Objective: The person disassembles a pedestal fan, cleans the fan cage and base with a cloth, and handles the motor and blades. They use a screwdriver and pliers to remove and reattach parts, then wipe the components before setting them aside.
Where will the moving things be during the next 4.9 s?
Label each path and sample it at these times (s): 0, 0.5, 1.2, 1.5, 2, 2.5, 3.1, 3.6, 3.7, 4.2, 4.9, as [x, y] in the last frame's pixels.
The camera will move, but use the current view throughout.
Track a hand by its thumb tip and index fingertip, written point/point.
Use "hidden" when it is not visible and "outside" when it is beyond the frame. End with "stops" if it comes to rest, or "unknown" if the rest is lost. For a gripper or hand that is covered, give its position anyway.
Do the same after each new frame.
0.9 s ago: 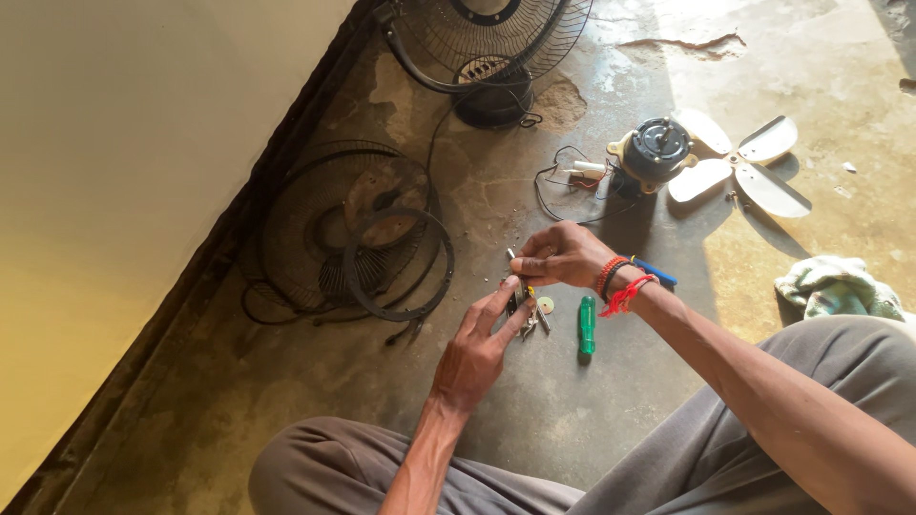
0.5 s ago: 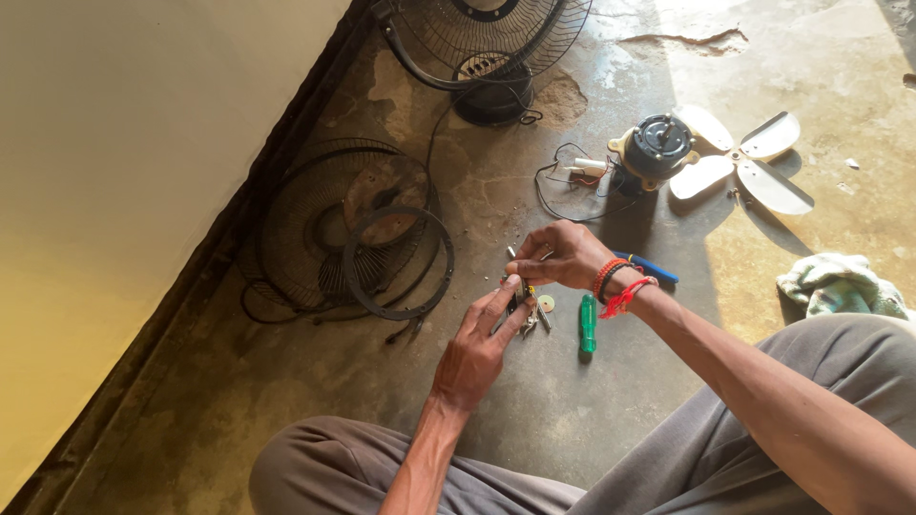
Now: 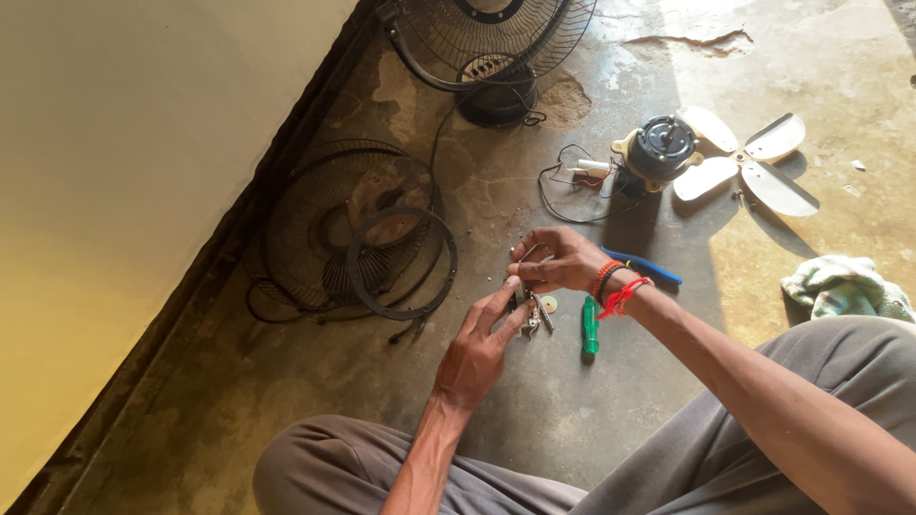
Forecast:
push-button fan switch assembly: [521, 302] [407, 320] [366, 345] [348, 339] stops
white ribbed block: [531, 323] [531, 323] [531, 323] [531, 323] [506, 312] [516, 308] [493, 299] stops
pale yellow plastic gear: [548, 303] [548, 303] [548, 303] [548, 303] [550, 303] [528, 291] [530, 276] [529, 277] [528, 277] [521, 282] [550, 232]
left hand: [501, 330]/[533, 304] [413, 342]/[405, 302] [358, 349]/[354, 329] [512, 332]/[495, 293] [515, 330]/[497, 292] [526, 326]/[507, 284] [505, 319]/[476, 281] [495, 312]/[480, 281] [496, 311]/[480, 281] [500, 313]/[484, 282] [491, 310]/[477, 282]
right hand: [513, 269]/[515, 262] [519, 274]/[520, 273] [565, 276]/[566, 270] [574, 280]/[571, 267] [555, 311]/[552, 296] [530, 291]/[531, 282] [538, 273]/[536, 266] [536, 275]/[534, 268] [535, 275]/[533, 269] [530, 280]/[525, 273] [561, 232]/[558, 223]

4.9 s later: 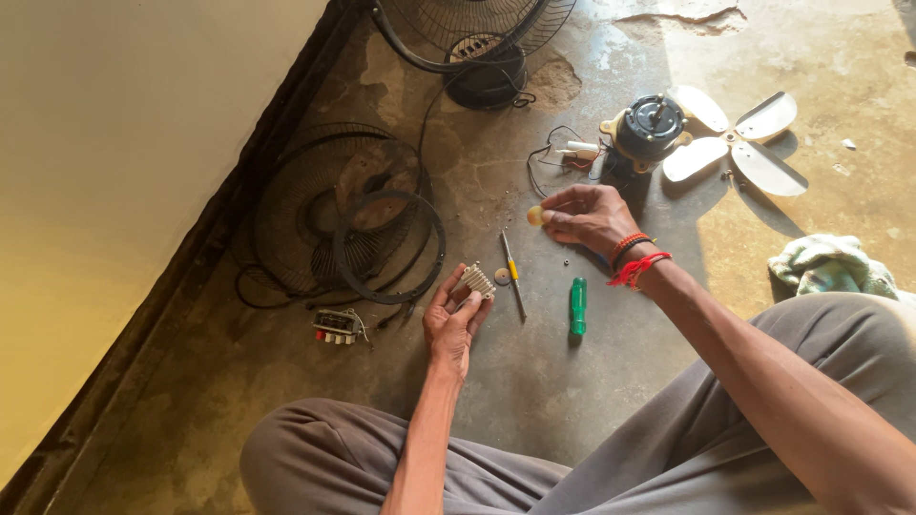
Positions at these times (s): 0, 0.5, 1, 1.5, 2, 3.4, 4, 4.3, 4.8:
white ribbed block: [478, 280] [476, 284] [496, 294] [483, 295] [491, 297] [486, 291] [479, 296] [460, 293] [307, 332]
pale yellow plastic gear: [537, 216] [512, 259] [493, 275] [477, 278] [483, 282] [478, 277] [472, 279] hidden hidden
left hand: [479, 295]/[465, 267] [477, 297]/[464, 269] [495, 295]/[487, 270] [477, 287]/[473, 278] [482, 291]/[478, 280] [475, 285]/[477, 277] [471, 285]/[469, 279] [449, 279]/[449, 274] [293, 323]/[297, 319]
right hand: [548, 215]/[545, 206] [521, 256]/[516, 249] [506, 271]/[504, 268] [517, 263]/[511, 252] [512, 284]/[510, 274] [566, 236]/[556, 230] [534, 264]/[535, 258] [462, 276]/[454, 264] [295, 319]/[287, 310]

